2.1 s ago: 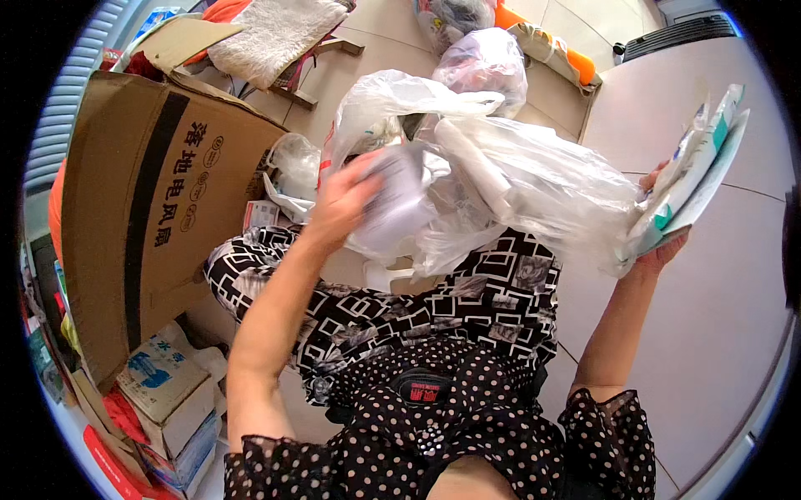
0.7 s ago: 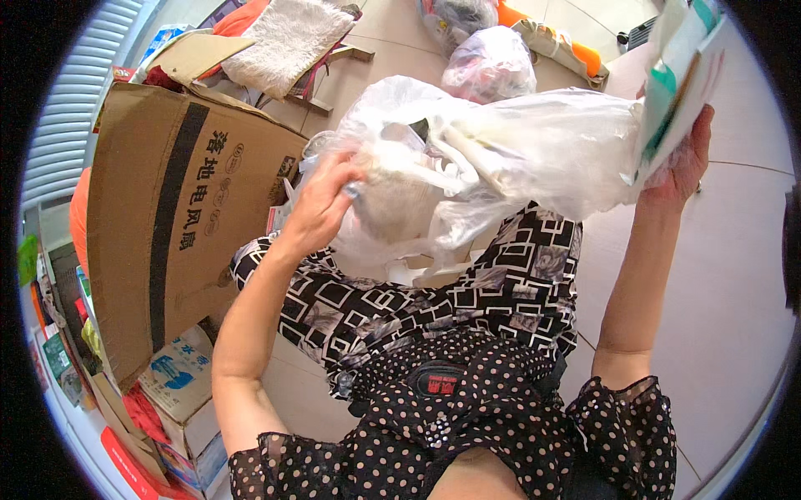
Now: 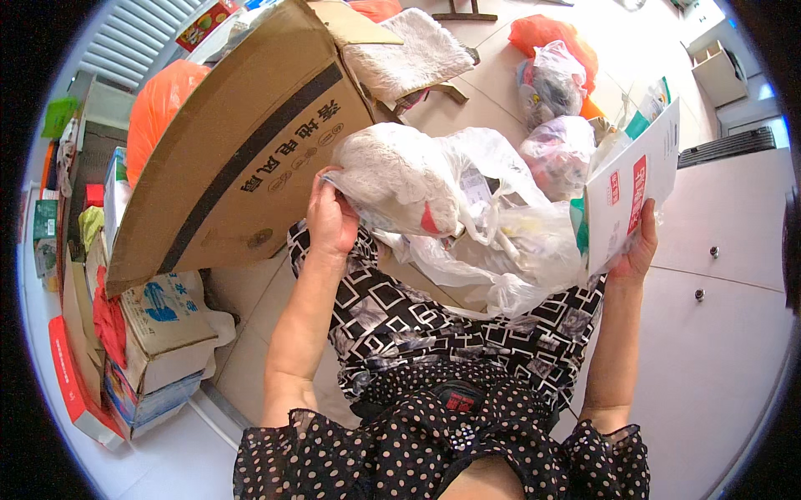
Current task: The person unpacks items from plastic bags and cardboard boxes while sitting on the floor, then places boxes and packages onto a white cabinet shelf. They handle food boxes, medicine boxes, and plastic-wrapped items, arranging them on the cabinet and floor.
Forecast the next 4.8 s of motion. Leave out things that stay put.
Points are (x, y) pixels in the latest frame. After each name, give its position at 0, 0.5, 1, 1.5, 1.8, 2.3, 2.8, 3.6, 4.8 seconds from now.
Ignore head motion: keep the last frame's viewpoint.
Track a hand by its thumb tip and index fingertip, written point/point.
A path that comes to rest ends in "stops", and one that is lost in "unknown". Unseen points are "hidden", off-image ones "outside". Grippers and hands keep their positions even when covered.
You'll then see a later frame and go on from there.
stack of white and green dressing packets: (630, 185) (639, 210) (635, 223) (634, 222) (636, 221) (636, 221) (643, 224) (696, 178) (684, 210)
clear plastic bag: (544, 244) (556, 247) (556, 251) (558, 250) (562, 248) (564, 247) (568, 246) (604, 216) (593, 236)
knotted stuffed white bag: (394, 179) (399, 190) (350, 210) (345, 202) (337, 198) (343, 200) (373, 197) (416, 153) (416, 153)
folded printed paper leaflet: (476, 189) hidden hidden hidden hidden hidden hidden hidden (383, 187)
left hand: (331, 175)/(336, 166) (338, 179)/(346, 171) (388, 199)/(391, 210) (360, 189)/(390, 205) (339, 189)/(365, 182) (336, 181)/(348, 163) (340, 176)/(347, 150) (448, 176)/(442, 170) (354, 189)/(379, 165)
right hand: (650, 205)/(631, 182) (653, 228)/(638, 209) (647, 240)/(632, 218) (647, 241)/(634, 219) (648, 239)/(634, 217) (648, 239)/(635, 215) (654, 241)/(641, 218) (710, 202)/(694, 172) (697, 236)/(687, 212)

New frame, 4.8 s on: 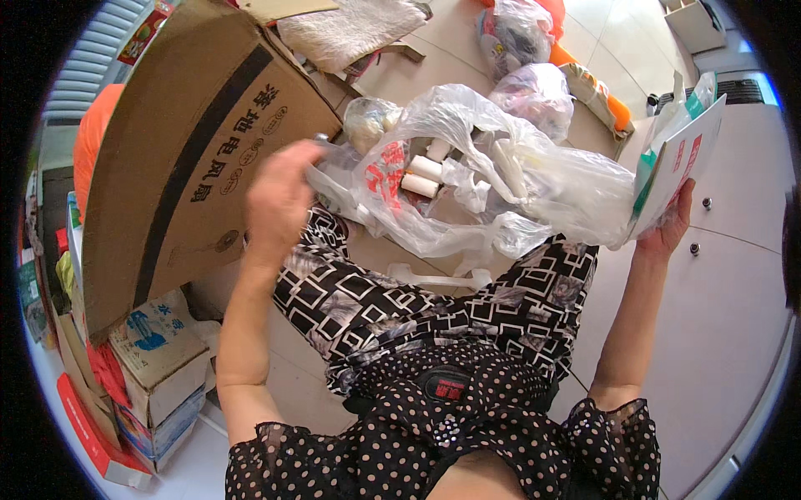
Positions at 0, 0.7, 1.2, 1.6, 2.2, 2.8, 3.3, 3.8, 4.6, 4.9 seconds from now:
stack of white and green dressing packets: (677, 160) (689, 146) (744, 187) (777, 252) (697, 192) (665, 181) (578, 202) (570, 174) stops
clear plastic bag: (576, 191) (587, 196) (607, 211) (648, 233) (576, 257) (423, 282) (269, 218) (261, 223) (255, 250) (256, 248)
large translucent bag with red print: (438, 172) (438, 172) (449, 172) (470, 181) (476, 181) (476, 181) (476, 181) (447, 189) (458, 177) (470, 173)
left hand: (298, 179)/(319, 148) (411, 185)/(413, 177) (471, 216)/(481, 197) (509, 229)/(522, 211) (600, 266)/(611, 257) (336, 319)/(346, 320) (243, 263)/(244, 233) (249, 243)/(243, 227) (272, 272)/(262, 257) (271, 265)/(257, 249)
right hand: (693, 188)/(681, 162) (706, 179)/(690, 149) (744, 213)/(732, 174) (777, 282)/(773, 229) (727, 232)/(717, 200) (683, 197)/(679, 184) (573, 216)/(580, 217) (499, 230)/(480, 227) (463, 164)/(453, 157) (467, 171)/(455, 163)

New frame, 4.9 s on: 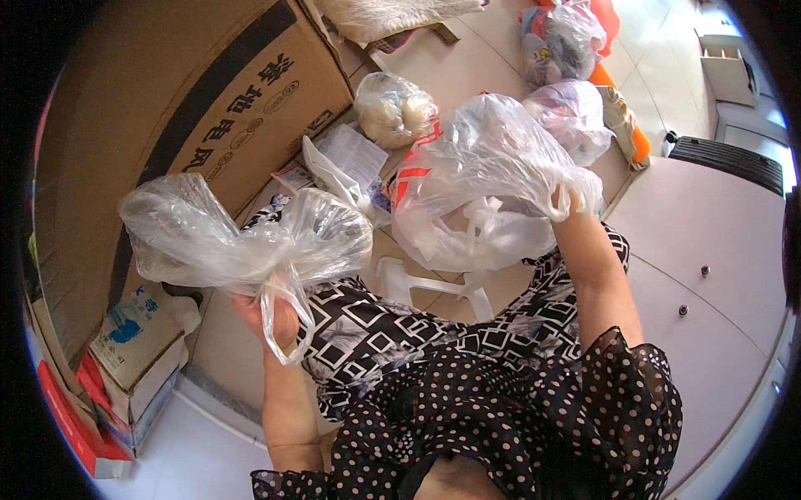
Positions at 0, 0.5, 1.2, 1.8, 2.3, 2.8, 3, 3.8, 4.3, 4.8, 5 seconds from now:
clear plastic bag: (250, 244) (241, 249) (253, 212) (273, 154) (388, 88) stops
large translucent bag with red print: (488, 181) (473, 191) (485, 197) (494, 212) (488, 198) stops
large white gauze roll: hidden hidden hidden hidden (526, 250) (555, 205) (572, 198) (538, 228) (598, 200) (628, 238) (602, 274)
slim off-white bandage roll: (440, 195) (440, 195) (440, 195) (440, 195) (440, 195) (459, 196) (468, 196) (505, 199) (573, 178) (617, 207) (589, 239)
left hand: (273, 278)/(257, 256) (266, 284)/(243, 257) (296, 253)/(279, 235) (314, 218)/(296, 194) (366, 225)/(367, 198) (459, 192)/(443, 184) (460, 187)/(438, 176) (501, 230)/(497, 209) (457, 167)/(453, 153) (461, 198)/(469, 189) (462, 208)/(471, 193)
right hand: (485, 178)/(473, 166) (420, 196)/(423, 171) (440, 212)/(430, 190) (494, 182)/(488, 160) (543, 253)/(512, 209) (567, 197)/(550, 176) (588, 193)/(568, 169) (556, 235)/(527, 190) (623, 200)/(578, 153) (641, 257)/(608, 174) (609, 301)/(582, 214)

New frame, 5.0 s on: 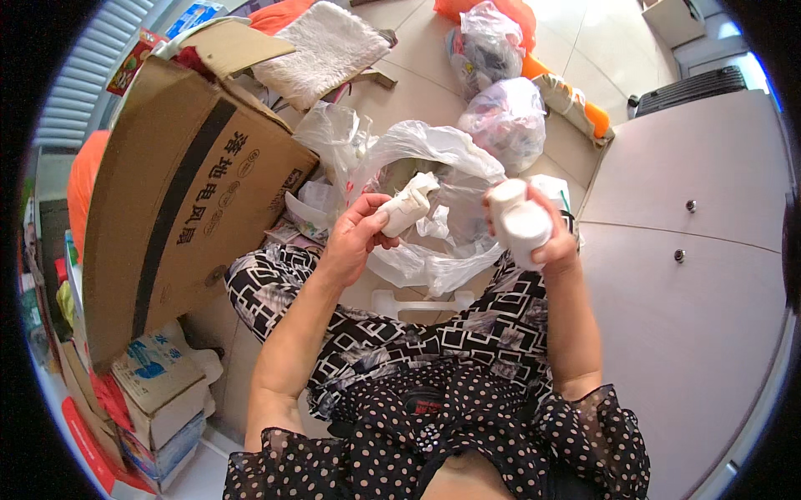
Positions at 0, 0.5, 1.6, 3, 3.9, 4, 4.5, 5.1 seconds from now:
large white gauze roll: (528, 235) (486, 245) (587, 254) (523, 221) (553, 227) (529, 215) (544, 210) (522, 198)
slim off-white bandage roll: (506, 206) (477, 196) (579, 219) (488, 119) (540, 122) (511, 111) (525, 107) (505, 108)
frayed cream bandage roll: (405, 206) (436, 210) (563, 247) (445, 187) (482, 189) (454, 184) (471, 182) (454, 176)
small white gauze roll: hidden hidden hidden (382, 199) (412, 179) (411, 172) (430, 171) (423, 166)
left hand: (382, 213)/(393, 201) (439, 242)/(426, 222) (408, 203)/(398, 210) (381, 235)/(378, 159) (398, 176)/(396, 172) (416, 184)/(412, 180) (430, 182)/(416, 170) (440, 177)/(430, 146)
right hand: (538, 257)/(494, 187) (498, 264)/(470, 187) (607, 277)/(565, 200) (558, 239)/(456, 109) (557, 260)/(503, 113) (531, 249)/(486, 103) (553, 229)/(497, 108) (520, 211)/(489, 105)

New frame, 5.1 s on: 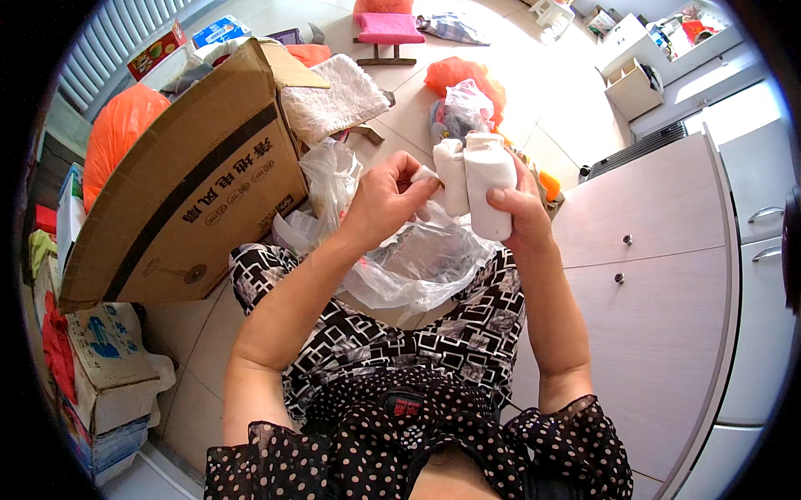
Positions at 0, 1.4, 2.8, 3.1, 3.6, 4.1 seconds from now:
clear plastic bag: (330, 175) (330, 175) (330, 175) (330, 175) (334, 197) (302, 200)
large white gauze roll: (491, 192) (479, 210) (462, 245) (469, 238) (485, 241) (480, 253)
slim off-white bandage roll: (483, 142) (469, 172) (461, 208) (466, 203) (481, 209) (477, 216)
frayed cream bandage roll: (451, 177) (448, 204) (437, 238) (446, 232) (463, 237) (455, 248)
small white gauze roll: (425, 179) (420, 184) (425, 255) (429, 248) (446, 250) (435, 262)
left hand: (437, 186)/(431, 168) (416, 184)/(420, 179) (425, 237)/(427, 226) (399, 201)/(398, 185) (323, 177)/(320, 166) (276, 148)/(287, 148)
right hand: (491, 191)/(473, 142) (473, 206)/(462, 172) (464, 248)/(454, 201) (481, 233)/(455, 203) (495, 237)/(467, 212) (491, 253)/(460, 215)

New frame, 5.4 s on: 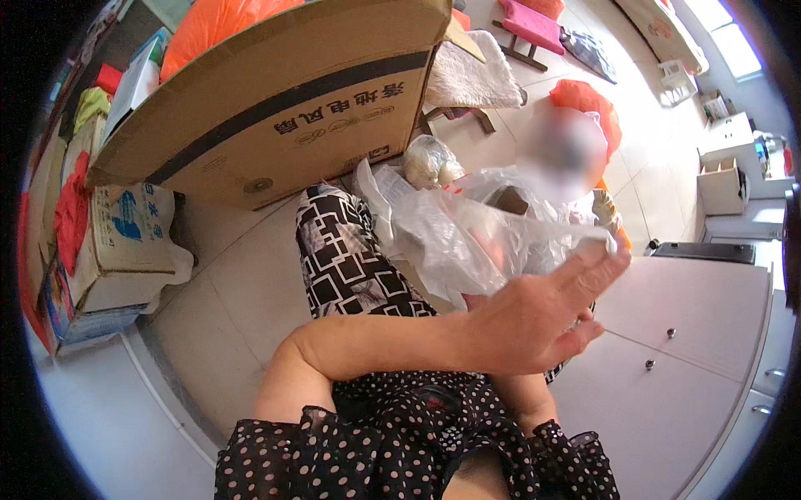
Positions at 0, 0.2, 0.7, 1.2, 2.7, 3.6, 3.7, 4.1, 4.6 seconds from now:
clear plastic bag: (457, 244) (449, 240) (455, 276) (452, 221) (449, 305) (422, 301) (418, 286) (426, 263) (414, 236)
knotted stuffed white bag: (431, 164) (431, 164) (431, 164) (431, 164) (432, 165) (397, 159) (396, 160) (384, 194) (375, 162)
left hand: (584, 333)/(616, 254) (590, 313)/(618, 231) (582, 380)/(622, 320) (452, 209)/(476, 129) (411, 171)/(412, 160) (368, 146)/(377, 152) (366, 146)/(382, 150) (383, 169)/(406, 174) (349, 144)/(356, 148)
right hand: (420, 248)/(439, 197) (413, 267)/(427, 219) (412, 271)/(417, 236) (481, 266)/(492, 237) (413, 357)/(399, 346) (411, 334)/(405, 328) (410, 317)/(406, 317) (389, 254)/(384, 254) (388, 265)/(385, 259)

